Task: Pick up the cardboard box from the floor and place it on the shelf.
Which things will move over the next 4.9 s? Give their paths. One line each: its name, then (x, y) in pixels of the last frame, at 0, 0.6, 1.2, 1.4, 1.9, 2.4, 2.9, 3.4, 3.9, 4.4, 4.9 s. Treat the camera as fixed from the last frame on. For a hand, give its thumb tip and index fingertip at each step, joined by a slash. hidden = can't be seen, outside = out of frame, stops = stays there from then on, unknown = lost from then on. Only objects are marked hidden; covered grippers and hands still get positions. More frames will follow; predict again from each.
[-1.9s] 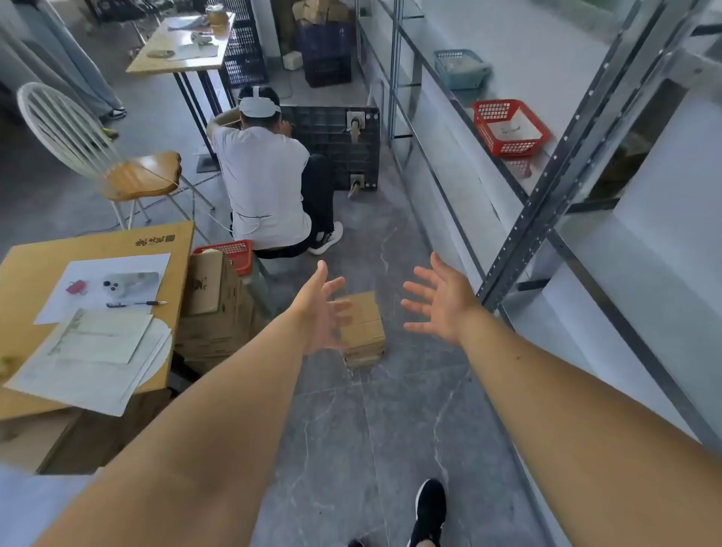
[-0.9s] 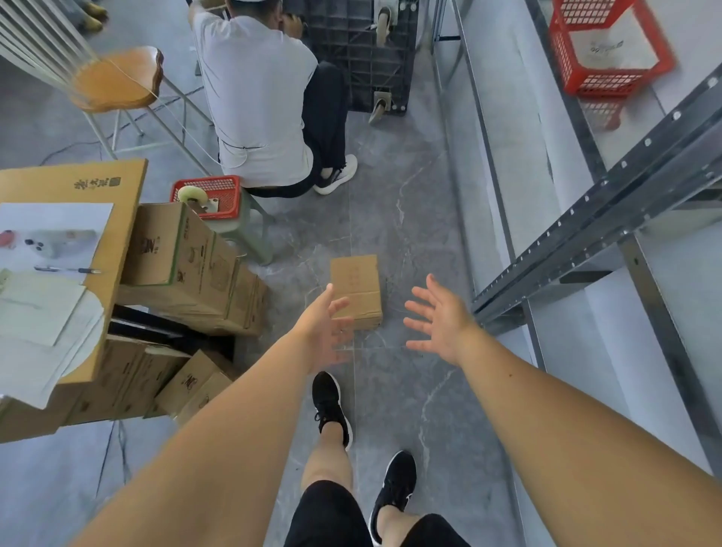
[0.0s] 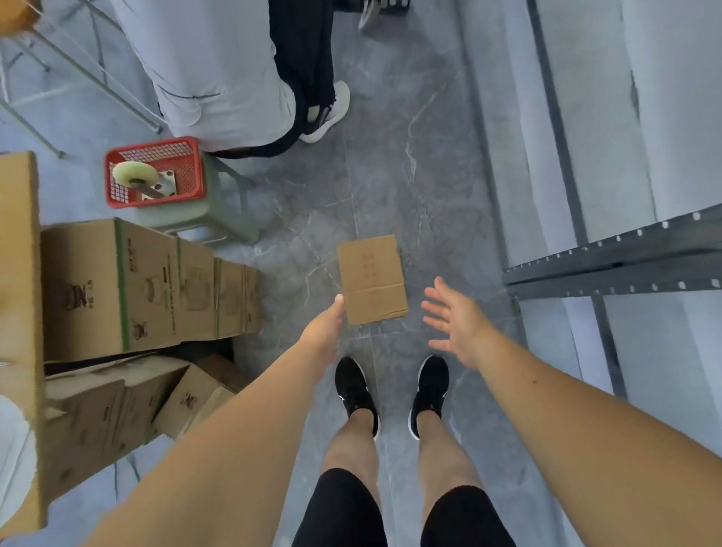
larger cardboard box with red print and labels: (372, 279) (372, 279) (372, 278) (373, 279) (374, 278) (375, 263) (380, 220) (397, 171) (423, 68) outside hidden
left hand: (342, 295)/(343, 307) (354, 286)/(344, 293) (342, 280)/(337, 286) (342, 277)/(340, 285) (345, 272)/(348, 284) (347, 257)/(353, 270) (351, 211)/(356, 230) (362, 154)/(365, 183) (372, 38)/(358, 95) outside unknown
right hand: (433, 282)/(421, 295) (410, 287)/(410, 293) (400, 272)/(406, 272) (396, 269)/(401, 269) (395, 267)/(391, 273) (395, 256)/(392, 259) (405, 211)/(404, 214) (431, 154)/(426, 162) (481, 26)/(468, 47) outside unknown

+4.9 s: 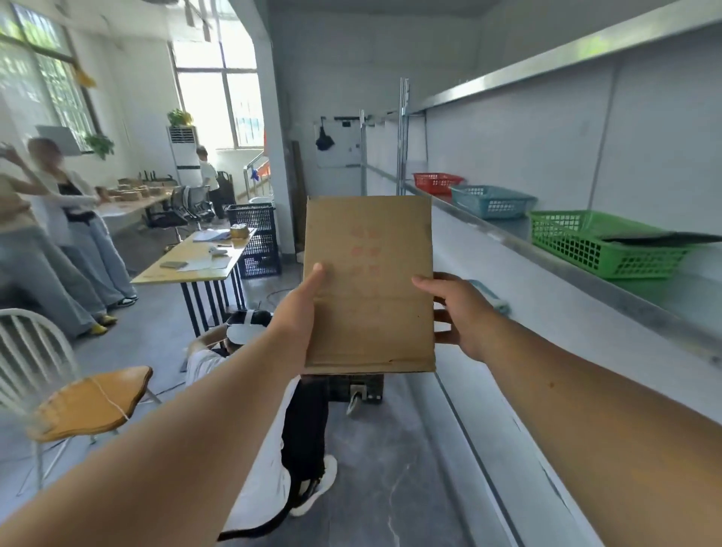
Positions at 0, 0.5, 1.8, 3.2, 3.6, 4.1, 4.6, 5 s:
larger cardboard box with red print and labels: (369, 284) (353, 168) (324, 42) (362, 9) outside outside outside outside
left hand: (323, 263)/(332, 292) (281, 124)/(303, 174) (209, 3)/(245, 49) outside outside outside outside outside
right hand: (408, 281)/(407, 282) (408, 160)/(402, 164) outside/(415, 32) outside outside outside outside (429, 26)/(441, 20)

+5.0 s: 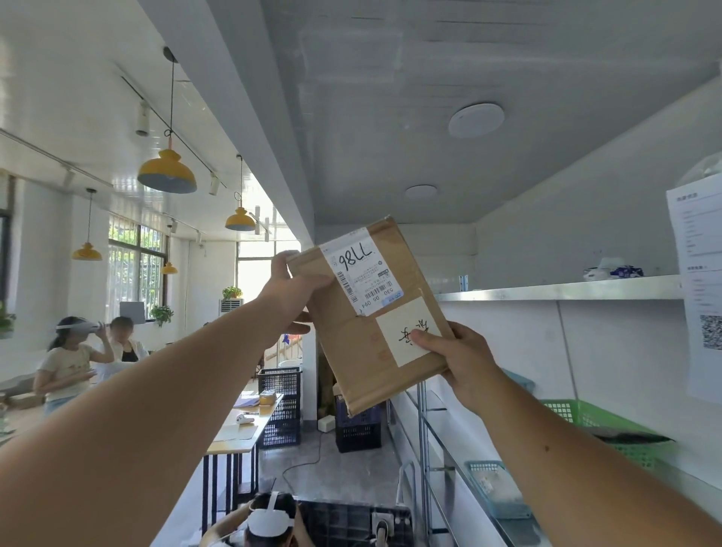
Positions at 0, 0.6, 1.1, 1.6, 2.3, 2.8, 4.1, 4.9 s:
larger cardboard box with red print and labels: (373, 315) (384, 310) (372, 296) (367, 289) (386, 295) (394, 295) (378, 309) (425, 311)
left hand: (327, 277)/(302, 258) (289, 293)/(296, 294) (283, 322)/(300, 311) (294, 343)/(307, 321) (323, 363)/(337, 343) (282, 285)/(285, 299) (309, 307)/(333, 318) (351, 308)/(393, 318)
right hand: (408, 342)/(416, 327) (432, 300)/(437, 322) (399, 306)/(413, 315) (414, 308)/(421, 309) (393, 308)/(389, 309) (403, 304)/(405, 306) (405, 276)/(410, 280) (483, 290)/(459, 305)

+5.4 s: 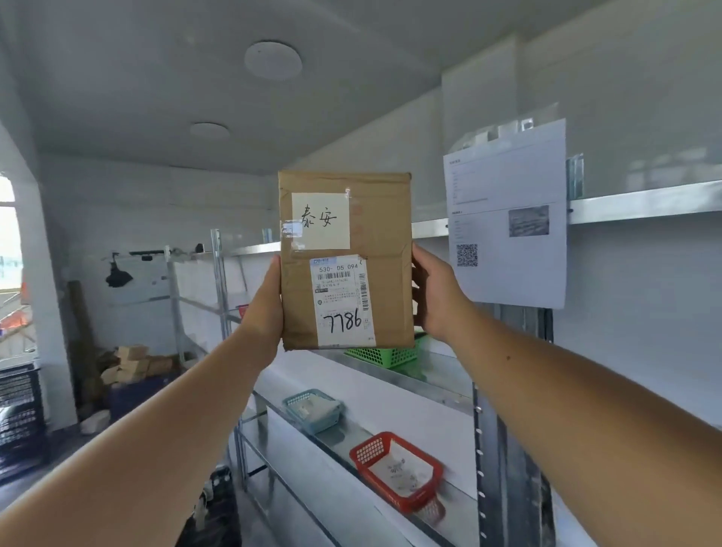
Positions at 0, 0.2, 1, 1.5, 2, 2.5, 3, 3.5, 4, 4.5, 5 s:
larger cardboard box with red print and labels: (346, 261) (397, 271) (591, 289) outside hidden hidden hidden hidden hidden hidden hidden
left hand: (273, 256)/(319, 267) (334, 269)/(366, 278) (506, 285)/(538, 296) outside unknown
right hand: (405, 237)/(385, 255) (455, 245)/(434, 261) outside/(692, 290) unknown

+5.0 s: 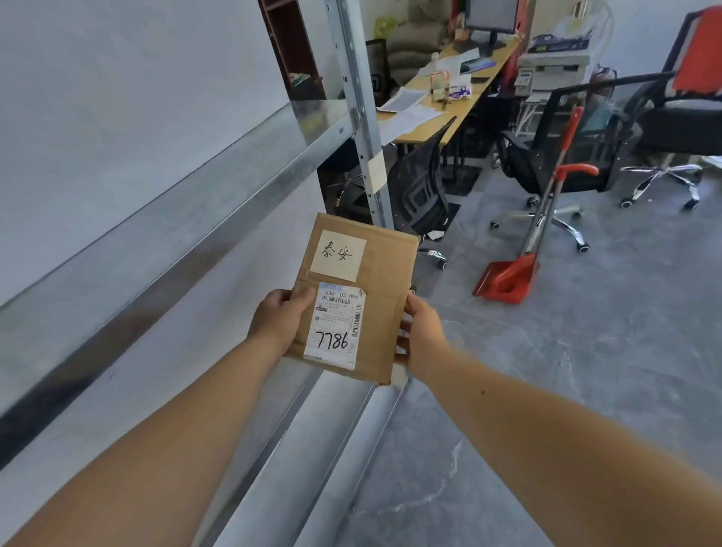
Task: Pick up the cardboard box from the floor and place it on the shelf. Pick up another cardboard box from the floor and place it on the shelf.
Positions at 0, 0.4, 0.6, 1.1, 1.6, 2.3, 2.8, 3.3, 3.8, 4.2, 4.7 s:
larger cardboard box with red print and labels: (352, 298) (335, 321) (328, 321) (299, 317) (287, 312) (290, 315) (290, 315) (290, 315) hidden hidden hidden
left hand: (309, 288)/(306, 301) (294, 297)/(291, 312) (284, 294)/(281, 298) (309, 299)/(293, 283) (314, 303)/(290, 279) (263, 280)/(241, 277) (178, 393)/(197, 411) outside unknown
right hand: (405, 295)/(386, 305) (371, 312)/(361, 327) (358, 311)/(356, 327) (327, 315)/(328, 330) (316, 299)/(318, 311) (310, 277)/(323, 284) (275, 324)/(282, 330) outside unknown

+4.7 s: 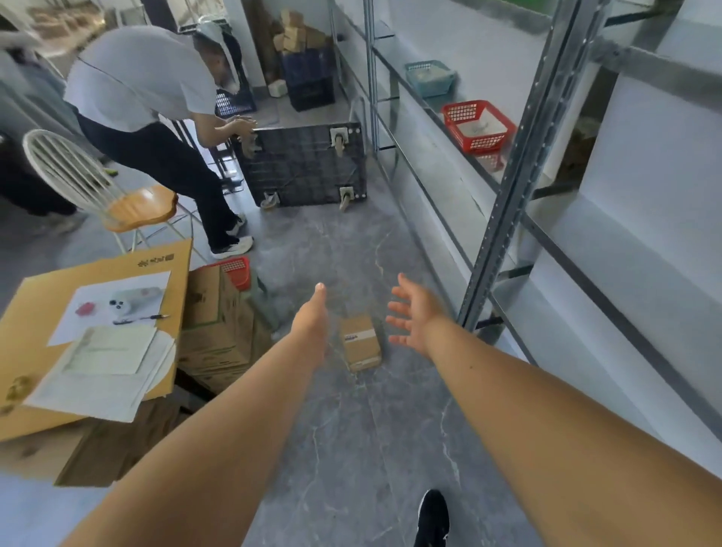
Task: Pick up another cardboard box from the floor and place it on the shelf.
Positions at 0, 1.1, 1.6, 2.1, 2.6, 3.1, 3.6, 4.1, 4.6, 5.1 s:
small cardboard box with white tape strip: (360, 342) (360, 342) (360, 342) (360, 342) (360, 342) (360, 338) (358, 331) (352, 289) (334, 216) (307, 85)
left hand: (318, 284)/(321, 304) (310, 254)/(313, 272) (326, 280)/(329, 293) (341, 307)/(344, 317) (339, 331)/(341, 340) (342, 332)/(338, 339) (341, 323)/(341, 327) (332, 282)/(334, 289) (307, 210)/(312, 216) (274, 75)/(284, 82)
right hand: (398, 279)/(388, 294) (347, 248)/(341, 261) (360, 269)/(357, 281) (360, 302)/(363, 312) (370, 327)/(371, 330) (369, 334)/(369, 334) (364, 326)/(366, 329) (359, 283)/(361, 287) (345, 215)/(344, 217) (320, 86)/(321, 91)

